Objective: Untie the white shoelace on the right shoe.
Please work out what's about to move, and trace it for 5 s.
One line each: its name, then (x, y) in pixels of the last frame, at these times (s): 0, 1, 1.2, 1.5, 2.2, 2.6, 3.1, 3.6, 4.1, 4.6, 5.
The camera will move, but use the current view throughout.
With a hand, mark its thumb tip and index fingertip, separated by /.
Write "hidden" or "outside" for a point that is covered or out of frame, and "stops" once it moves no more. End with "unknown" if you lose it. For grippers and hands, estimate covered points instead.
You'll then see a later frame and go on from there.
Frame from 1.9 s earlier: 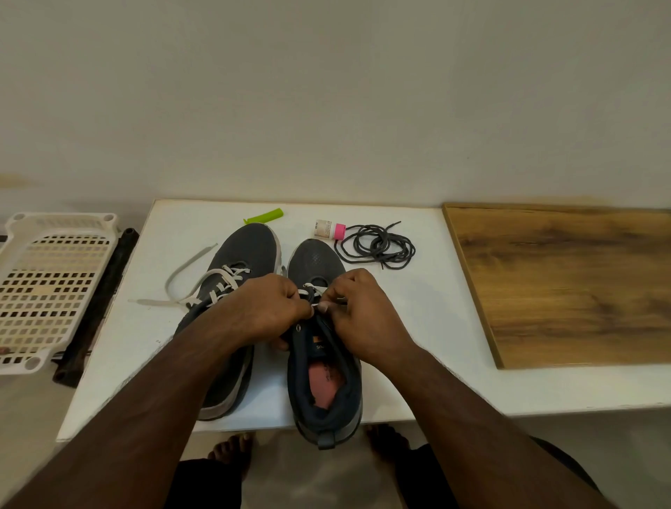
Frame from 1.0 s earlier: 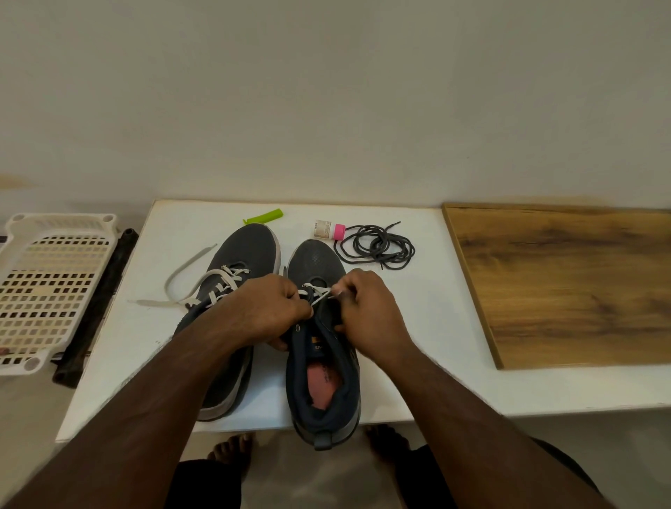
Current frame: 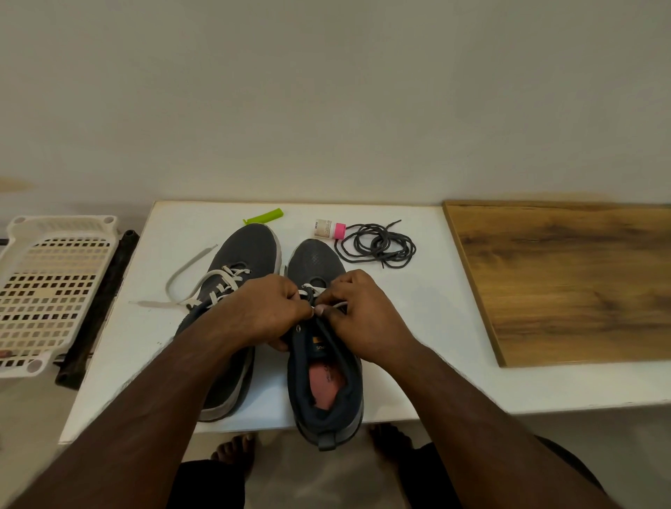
white shoelace: (318, 297) (328, 290) (326, 289) (323, 290) (325, 291) (326, 291) (324, 291) (321, 290) (305, 287) stops
left hand: (307, 307)/(298, 318) (315, 283)/(327, 274) (316, 285)/(322, 284) (305, 275)/(312, 273) (305, 277)/(311, 280) (312, 281)/(317, 281) (309, 276)/(315, 278) (297, 272)/(304, 272) (281, 262)/(290, 262) (291, 272)/(297, 271) (284, 267)/(291, 270)
right hand: (323, 305)/(318, 304) (342, 296)/(351, 286) (343, 296)/(350, 288) (342, 300)/(352, 294) (340, 301)/(348, 299) stops

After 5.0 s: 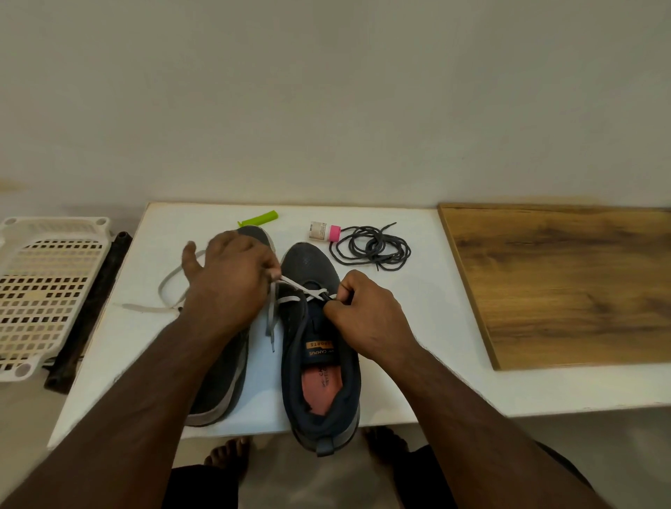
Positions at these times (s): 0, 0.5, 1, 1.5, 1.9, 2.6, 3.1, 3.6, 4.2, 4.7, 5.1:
white shoelace: (300, 290) (308, 295) (314, 296) (313, 292) (310, 292) (318, 291) (320, 293) (313, 294) (320, 293) (318, 295) (318, 299)
left hand: (278, 270)/(285, 272) (286, 274)/(294, 277) (300, 283)/(300, 288) (324, 289)/(285, 318) (303, 303)/(296, 318) (302, 302)/(292, 319) stops
right hand: (333, 304)/(340, 303) (333, 303)/(340, 303) (332, 304)/(340, 304) (338, 288)/(345, 296) (318, 302)/(313, 292) (337, 288)/(336, 285) (326, 303)/(321, 285) (321, 304)/(317, 295) (340, 290)/(341, 296) (323, 299)/(323, 298) (316, 306)/(311, 298)

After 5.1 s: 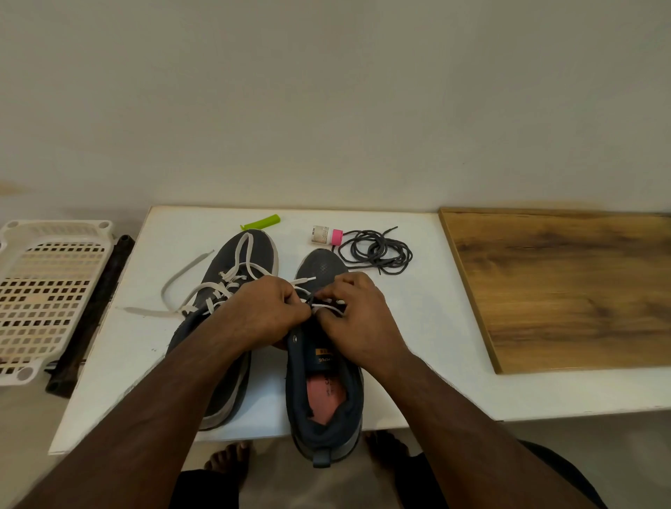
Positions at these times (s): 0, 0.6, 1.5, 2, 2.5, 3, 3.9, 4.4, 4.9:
white shoelace: (322, 302) (326, 298) (322, 298) (323, 302) (343, 295) (329, 296) (335, 292) (354, 286) (339, 292)
left hand: (306, 307)/(295, 319) (304, 309)/(293, 326) (306, 309)/(291, 325) (306, 309)/(294, 325) (329, 310)/(323, 301) (340, 340)/(354, 339) stops
right hand: (319, 309)/(315, 302) (336, 298)/(336, 304) (334, 300)/(335, 308) (324, 307)/(325, 311) (363, 288)/(361, 286) (353, 296)/(353, 304) (367, 271)/(362, 276) (381, 250)/(378, 252) (358, 277)/(348, 263)

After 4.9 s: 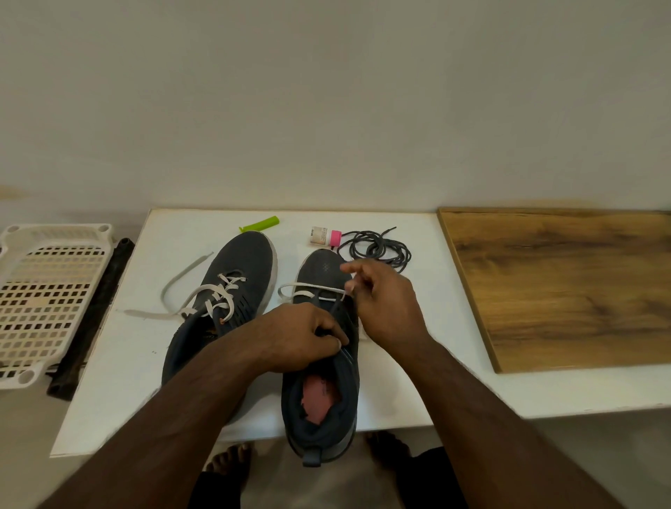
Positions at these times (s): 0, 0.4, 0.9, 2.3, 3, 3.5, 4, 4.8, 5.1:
white shoelace: (338, 293) (334, 296) (331, 297) (338, 302) (356, 294) (349, 296) (352, 296) (373, 303) (367, 313)
left hand: (339, 338)/(352, 339) (339, 339)/(352, 340) (338, 340)/(351, 341) (339, 340)/(353, 341) (338, 339)/(352, 340) (338, 341)/(352, 340) (337, 339)/(352, 339) (344, 332)/(354, 327) (370, 299)/(363, 301)
right hand: (356, 277)/(346, 263) (337, 304)/(337, 296) (341, 297)/(327, 285) (342, 306)/(342, 305) (364, 272)/(362, 281) (346, 290)/(348, 285) (352, 286)/(352, 283) (377, 269)/(371, 260) (349, 301)/(359, 274)

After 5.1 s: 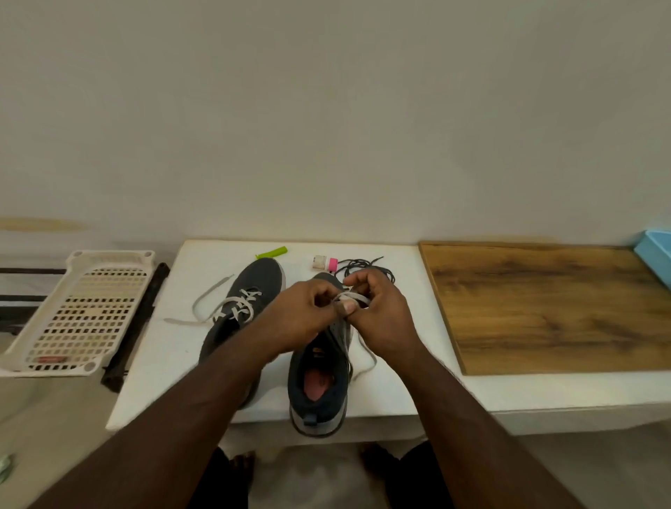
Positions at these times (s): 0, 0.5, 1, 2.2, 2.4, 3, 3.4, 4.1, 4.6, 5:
white shoelace: (351, 311) (367, 344) (353, 331) (379, 354) (370, 371) (378, 375) (383, 387) (398, 346) (378, 398) (392, 340)
left hand: (352, 299)/(348, 302) (345, 324)/(346, 334) (310, 293)/(322, 299) (366, 358)/(368, 370) (353, 343)/(359, 352) (372, 362)/(378, 376) (360, 340)/(372, 350) (370, 349)/(381, 364) (349, 335)/(363, 346) (382, 381)/(391, 377)
right hand: (339, 303)/(346, 284) (373, 330)/(370, 310) (371, 325)/(362, 333) (391, 296)/(381, 286) (376, 332)/(365, 338) (380, 319)/(368, 327) (388, 331)/(359, 336) (410, 306)/(385, 297) (374, 345)/(345, 367) (385, 323)/(372, 333)

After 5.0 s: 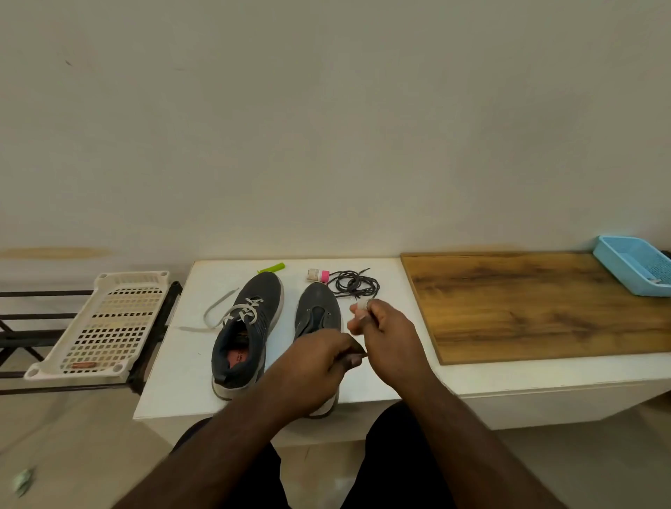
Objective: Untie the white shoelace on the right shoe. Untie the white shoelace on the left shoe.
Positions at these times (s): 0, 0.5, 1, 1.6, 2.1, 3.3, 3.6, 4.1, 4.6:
dark grey sneaker: (316, 344) (316, 344) (316, 344) (316, 344) (316, 344) (320, 343) (316, 344) (339, 347) (329, 346)
white shoelace: (362, 315) (352, 344) (354, 350) (336, 339) (343, 341) (402, 318) stops
left hand: (358, 351)/(367, 350) (337, 324)/(356, 315) (345, 329)/(351, 340) (329, 319)/(330, 328) (337, 323)/(337, 334) (326, 330)/(334, 322) (305, 321)/(317, 313) (250, 357)/(231, 331) (231, 344)/(220, 327)
right hand: (362, 309)/(353, 319) (353, 315)/(348, 342) (353, 317)/(353, 345) (345, 334)/(341, 316) (350, 330)/(348, 319) (408, 314)/(406, 301) (320, 330)/(330, 313) (364, 345)/(355, 324) (351, 340)/(341, 318)

